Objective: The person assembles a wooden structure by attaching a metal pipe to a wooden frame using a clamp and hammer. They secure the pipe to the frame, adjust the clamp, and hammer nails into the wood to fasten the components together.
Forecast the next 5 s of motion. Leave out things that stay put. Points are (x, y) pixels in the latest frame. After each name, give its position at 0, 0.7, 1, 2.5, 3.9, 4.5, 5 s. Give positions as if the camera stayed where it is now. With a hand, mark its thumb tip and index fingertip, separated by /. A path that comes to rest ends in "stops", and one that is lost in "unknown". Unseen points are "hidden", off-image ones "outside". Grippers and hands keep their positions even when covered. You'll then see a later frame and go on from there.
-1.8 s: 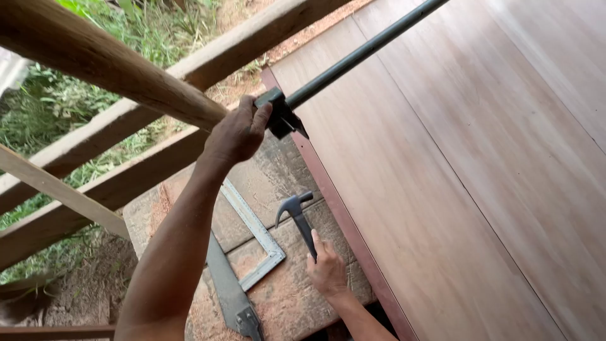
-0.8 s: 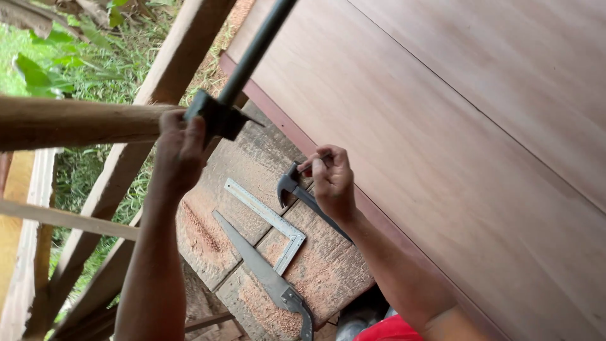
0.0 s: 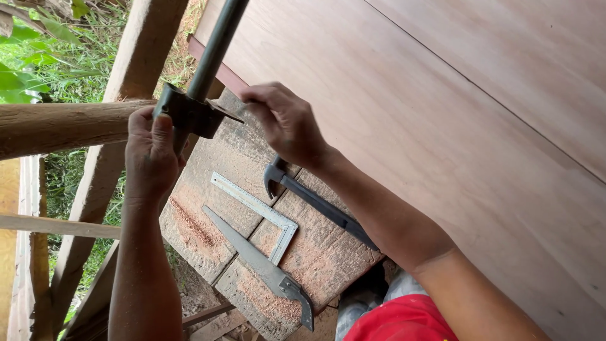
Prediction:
black claw hammer: (316, 203) (316, 203) (316, 203) (316, 203) hidden (317, 197) (259, 166)
long metal pipe clamp: (210, 62) (209, 66) (207, 72) (200, 84) (206, 86) (210, 73) (226, 59)
metal nail pin: (267, 115) (230, 117) (210, 118) (207, 116) (207, 114) (207, 114) hidden
left hand: (162, 114)/(166, 112) (167, 115)/(164, 112) (160, 114)/(161, 114) (161, 119)/(160, 112) (172, 114)/(168, 115) (172, 105)/(170, 105) (181, 108)/(179, 108)
right hand: (251, 101)/(244, 95) (234, 124)/(237, 115) (221, 129)/(221, 118) (215, 133)/(217, 122) (223, 144)/(235, 118) (318, 200)/(318, 183) (265, 177)/(268, 178)

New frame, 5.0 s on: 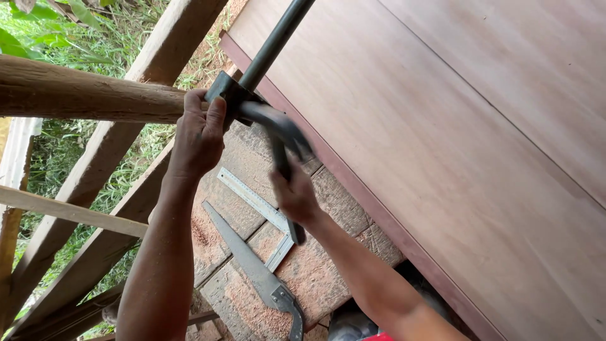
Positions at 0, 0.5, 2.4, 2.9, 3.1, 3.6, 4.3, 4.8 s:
black claw hammer: (282, 163) (334, 219) (326, 225) (338, 231) (351, 246) (351, 246) (351, 246) hidden
long metal pipe clamp: (265, 57) (262, 36) outside outside outside hidden hidden hidden
left hand: (216, 95)/(211, 96) (237, 98)/(209, 93) (338, 312)/(327, 302) outside outside (493, 296)/(432, 272) (491, 289)/(448, 272) unknown
right hand: (283, 176)/(284, 179) (321, 218)/(324, 209) (340, 246)/(332, 215) (344, 266)/(348, 238) (369, 333)/(368, 303) outside outside outside

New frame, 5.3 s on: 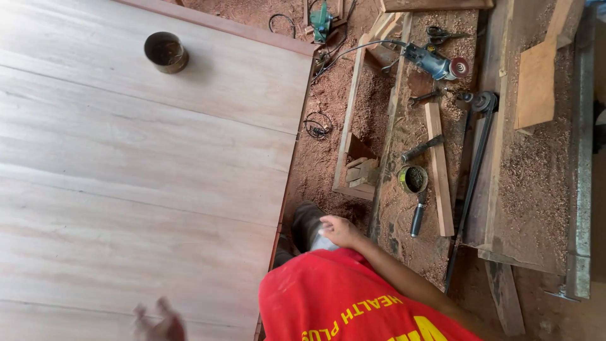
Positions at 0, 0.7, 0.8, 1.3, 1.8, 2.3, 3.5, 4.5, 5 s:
right hand: (321, 231)/(321, 217) (328, 75)/(329, 59) (320, 67)/(318, 39) (311, 69)/(298, 44) (308, 65)/(298, 44) (329, 23)/(318, 15) outside outside outside

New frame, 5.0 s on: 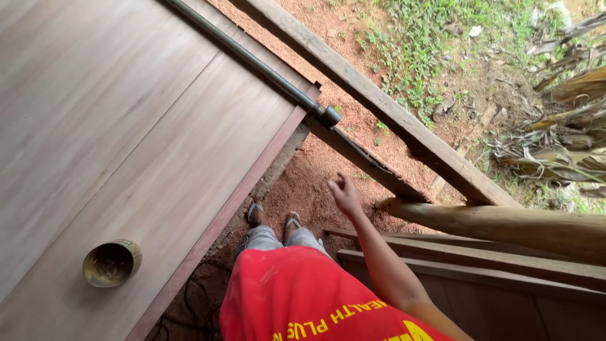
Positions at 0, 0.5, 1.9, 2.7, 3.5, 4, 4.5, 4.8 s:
long metal pipe clamp: (263, 71) (266, 72) (243, 59) (233, 40) (234, 44) (235, 46) (228, 39) (223, 37)
right hand: (328, 184)/(337, 174) (324, 126)/(346, 108) (309, 83)/(308, 94) (346, 117)/(351, 114) (357, 145)/(352, 144) (356, 144)/(350, 146) stops

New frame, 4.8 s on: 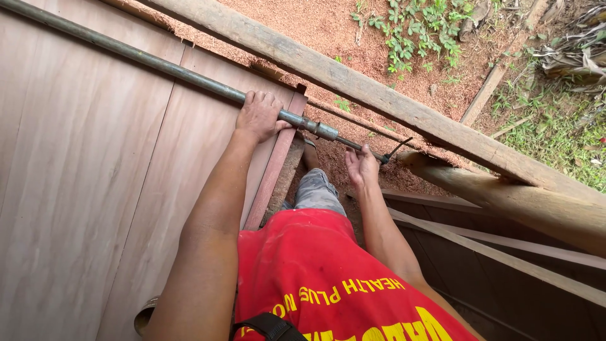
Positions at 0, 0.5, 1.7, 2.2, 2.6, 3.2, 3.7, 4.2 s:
long metal pipe clamp: (185, 75) (190, 75) (224, 91) (208, 87) (217, 85) (229, 91) (263, 100) (256, 125)
left hand: (291, 127)/(276, 109) (291, 126)/(276, 108) (286, 125)/(272, 108) (286, 125)/(273, 108) (292, 139)/(275, 104) (297, 145)/(271, 102) (297, 139)/(263, 100) (296, 136)/(261, 101)
right hand: (366, 143)/(360, 145) (367, 141)/(359, 143) (366, 144)/(360, 143) (367, 144)/(361, 145) (363, 191)/(379, 180) (389, 141)/(380, 151) (371, 175)/(384, 145) (384, 154)/(379, 152)

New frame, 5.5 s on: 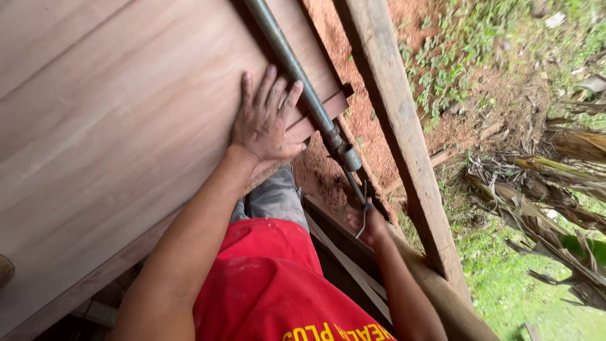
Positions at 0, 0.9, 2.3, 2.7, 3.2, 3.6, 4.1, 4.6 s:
long metal pipe clamp: (303, 85) (317, 73) (268, 25) outside (325, 87) (319, 95) (317, 132) (298, 122)
large wooden plank panel: (137, 128) (137, 128) (137, 128) (137, 128) (48, 86) (63, 101) (59, 148) (9, 201)
left hand: (301, 148)/(295, 82) (205, 206)/(198, 180) (219, 189)/(210, 161) (222, 194)/(206, 169) (27, 317)/(55, 290) outside/(25, 284) outside/(12, 277) (57, 286)/(21, 308)
right hand: (362, 201)/(360, 198) (363, 181)/(357, 190) (349, 197)/(363, 195) (344, 201)/(361, 183) (364, 207)/(370, 204) (357, 220)/(363, 216) (335, 239)/(348, 227) (322, 234)/(347, 226)

